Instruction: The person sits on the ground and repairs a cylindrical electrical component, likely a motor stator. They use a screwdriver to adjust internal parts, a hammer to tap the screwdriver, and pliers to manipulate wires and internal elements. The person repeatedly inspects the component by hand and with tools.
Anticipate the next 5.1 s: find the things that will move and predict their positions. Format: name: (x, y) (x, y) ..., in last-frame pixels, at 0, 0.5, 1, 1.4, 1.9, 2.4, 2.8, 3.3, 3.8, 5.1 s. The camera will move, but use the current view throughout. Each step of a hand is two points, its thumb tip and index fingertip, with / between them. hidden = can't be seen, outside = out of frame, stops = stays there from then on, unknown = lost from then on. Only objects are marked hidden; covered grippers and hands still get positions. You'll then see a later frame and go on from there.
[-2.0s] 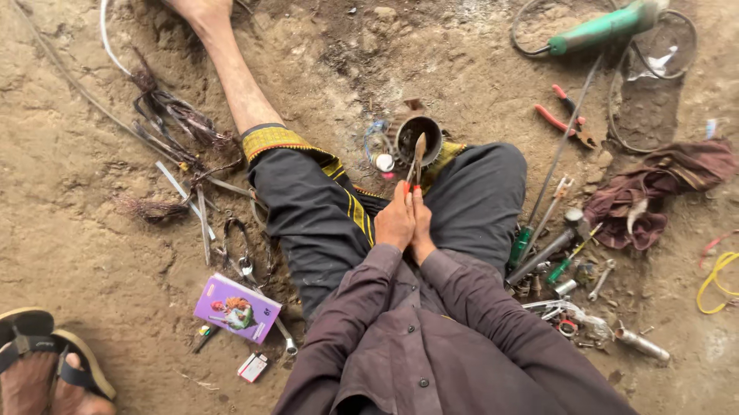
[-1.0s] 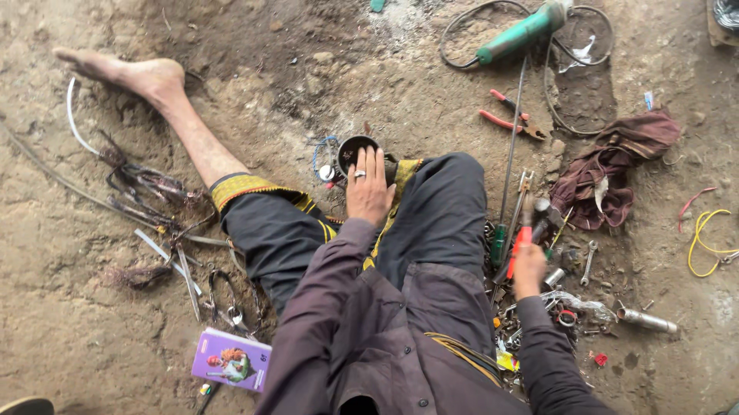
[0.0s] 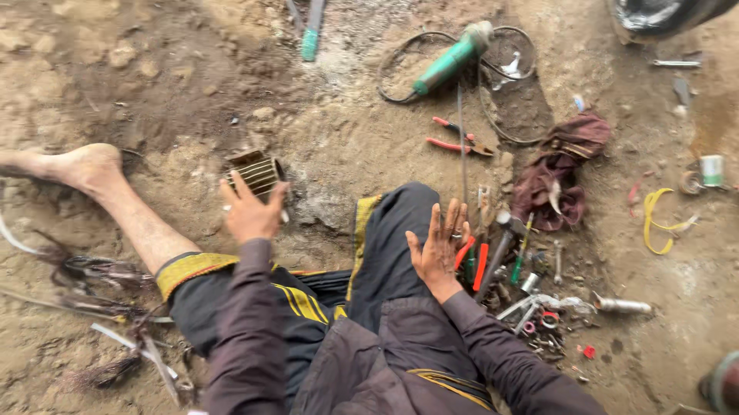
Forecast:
cylindrical motor stator housing: (256, 178) (264, 190) (290, 230) (292, 241) (308, 250) (318, 252) (322, 262) (307, 265) (286, 267) (298, 271)
screwdriver with green handle and yellow shaft: (521, 252) (521, 252) (521, 252) (521, 252) (521, 252) (525, 260) (530, 258) (421, 257) (363, 251) (371, 244)
left hand: (275, 185)/(229, 170) (273, 191)/(234, 175) (273, 241)/(258, 222) (303, 250)/(302, 239) (323, 255)/(316, 257) (333, 257)/(326, 258) (327, 287)/(326, 267) (320, 294)/(283, 279) (300, 290)/(256, 273) (316, 289)/(270, 267)
right hand: (410, 234)/(440, 207) (396, 228)/(422, 197) (395, 238)/(420, 206) (461, 269)/(489, 244) (524, 262)/(570, 248) (536, 273)/(545, 268) (520, 279)/(536, 280) (421, 300)/(417, 280) (340, 295)/(331, 282) (355, 287)/(351, 273)

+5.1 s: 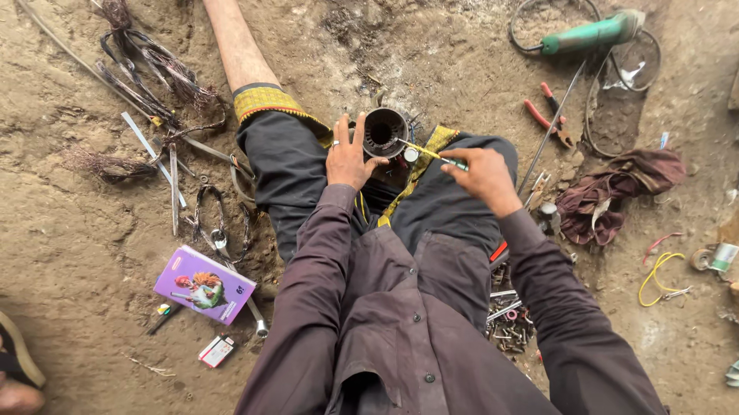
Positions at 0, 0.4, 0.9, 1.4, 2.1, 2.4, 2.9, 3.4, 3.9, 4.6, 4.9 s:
cylindrical motor stator housing: (383, 133) (392, 137) (401, 136) (398, 138) (379, 125) (378, 127) (379, 134) (389, 143) (389, 143) (387, 130) (387, 129)
screwdriver with green handle and yellow shaft: (436, 157) (435, 140) (438, 161) (410, 170) (394, 126) (395, 126) (414, 149) (406, 183) (391, 178) (399, 166) (391, 170)
left hand: (387, 162)/(359, 112) (394, 163)/(367, 115) (400, 163)/(373, 114) (398, 163)/(373, 112) (386, 151)/(355, 97) (386, 155)/(355, 104) (390, 159)/(355, 108) (379, 170)/(349, 117) (375, 127)/(350, 102) (370, 147)/(354, 119) (366, 139)/(354, 114)
right hand: (442, 169)/(442, 156) (456, 148)/(454, 136) (454, 169)/(463, 163) (425, 202)/(430, 182) (415, 113)/(413, 103) (383, 98)/(391, 97) (425, 155)/(431, 149) (415, 209)/(419, 191) (393, 215)/(399, 192) (413, 200)/(412, 177) (411, 205)/(411, 182)

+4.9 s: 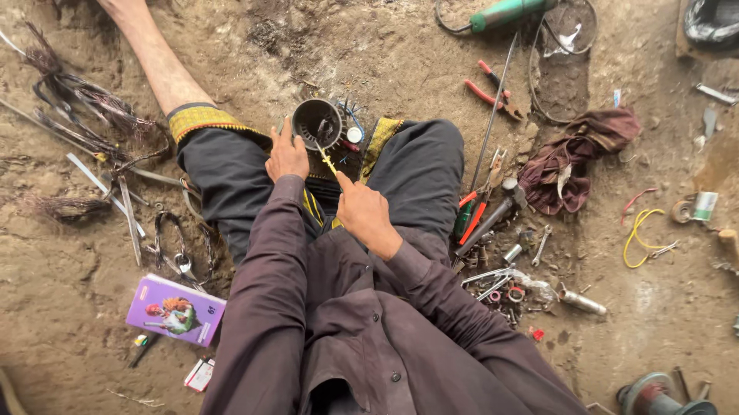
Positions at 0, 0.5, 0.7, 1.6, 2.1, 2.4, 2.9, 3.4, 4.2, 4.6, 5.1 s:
cylindrical motor stator housing: (316, 124) (318, 125) (318, 124) (301, 114) (304, 133) (307, 134) (320, 138) (322, 134) (318, 137) (310, 138) (303, 140)
screwdriver with green handle and yellow shaft: (330, 165) (348, 152) (345, 154) (307, 134) (284, 121) (343, 144) (425, 175) (491, 201) (516, 181) (348, 179) (297, 175)
left hand: (298, 138)/(283, 115) (297, 135)/(288, 111) (297, 135)/(288, 111) (318, 138)/(277, 110) (316, 165)/(278, 115) (310, 171)/(288, 110) (318, 146)/(291, 142) (319, 165)/(309, 149) (328, 167)/(309, 143) (308, 167)/(295, 148) (298, 164)/(280, 148)
right hand: (344, 195)/(341, 172) (358, 179)/(356, 157) (351, 174)/(350, 154) (269, 151)/(274, 140) (264, 97)/(267, 95) (516, 106)/(509, 117) (444, 172)/(462, 160) (469, 169)/(482, 163) (508, 169)/(516, 169) (363, 200)/(359, 194) (306, 202)/(301, 193)

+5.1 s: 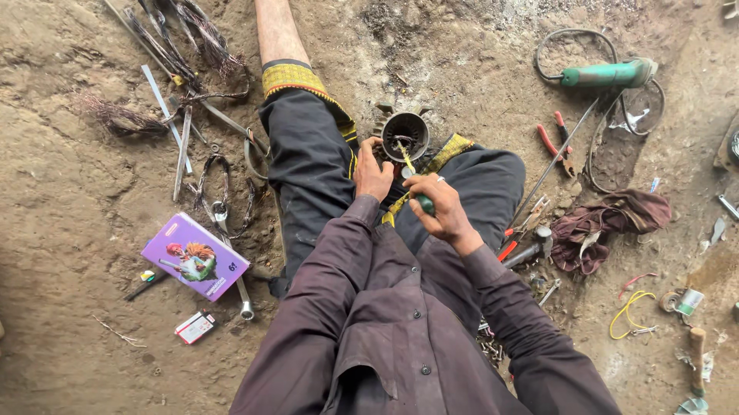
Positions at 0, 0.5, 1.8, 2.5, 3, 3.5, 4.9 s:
screwdriver with green handle and yellow shaft: (412, 175) (428, 127) (471, 158) (528, 251) (555, 260) (577, 271) (490, 273)
left hand: (388, 159)/(378, 138) (406, 159)/(387, 121) (414, 160)/(403, 138) (425, 170)/(418, 147) (426, 167)/(412, 146) (407, 209)/(401, 205) (410, 189)/(404, 179)
right hand: (410, 203)/(411, 194) (434, 83)/(433, 113) (522, 129)/(516, 153) (586, 260)/(570, 268) (612, 274)/(595, 278) (623, 278)/(606, 282) (582, 284)/(582, 285)

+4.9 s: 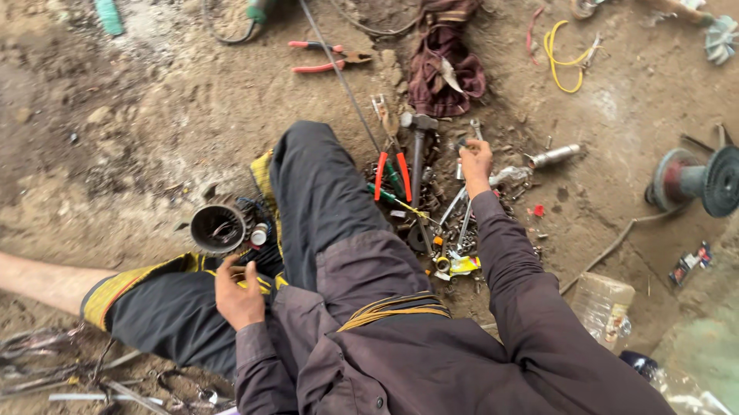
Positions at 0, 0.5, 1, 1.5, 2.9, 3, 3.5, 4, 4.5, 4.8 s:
cylindrical motor stator housing: (219, 228) (219, 228) (220, 230) (219, 230) (222, 222) (220, 210) (179, 227) (245, 269) (240, 303) (241, 298)
long flat metal bar tool: (425, 237) (425, 237) (425, 237) (425, 237) (406, 130) (415, 123) (416, 170) (350, 261) (336, 331) (315, 360)
left hand: (251, 263)/(240, 262) (245, 253)/(200, 239) (251, 256)/(198, 239) (251, 250)/(196, 232) (247, 238)/(196, 194) (229, 221)/(170, 192) (113, 281)/(137, 238) (183, 321)/(204, 263) (189, 331)/(211, 275) (183, 340)/(204, 282)
right hand: (457, 136)/(462, 133) (430, 178)/(434, 172) (422, 173)/(431, 163) (432, 212)/(430, 210) (424, 188)/(432, 205) (424, 186)/(432, 202) (411, 203)/(411, 207) (432, 253)/(415, 235) (395, 316)/(367, 311) (374, 331)/(330, 327)

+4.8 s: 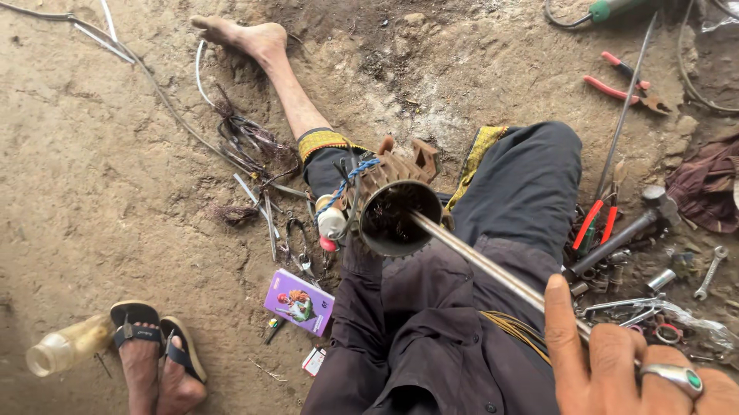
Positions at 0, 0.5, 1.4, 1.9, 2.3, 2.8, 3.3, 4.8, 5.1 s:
cylindrical motor stator housing: (397, 213) (368, 157) (498, 51) (487, 97) (487, 94) (495, 57) (457, 63) (472, 74) (467, 77)
long flat metal bar tool: (525, 293) (530, 211) hidden hidden hidden hidden hidden hidden hidden
left hand: (354, 204)/(391, 179) (330, 171)/(342, 105) (526, 126)/outside (485, 169)/(527, 85) (442, 127)/(496, 94) (446, 103)/(446, 58) (480, 103)/(477, 64) (494, 77)/(506, 48) (478, 96)/(483, 70)
right hand: (602, 319)/(565, 279) (513, 220)/(545, 221) (593, 40)/(543, 31) outside (557, 53)/outside (490, 58)/outside (438, 58)/(451, 5) (473, 42)/outside (454, 73)/(466, 18)

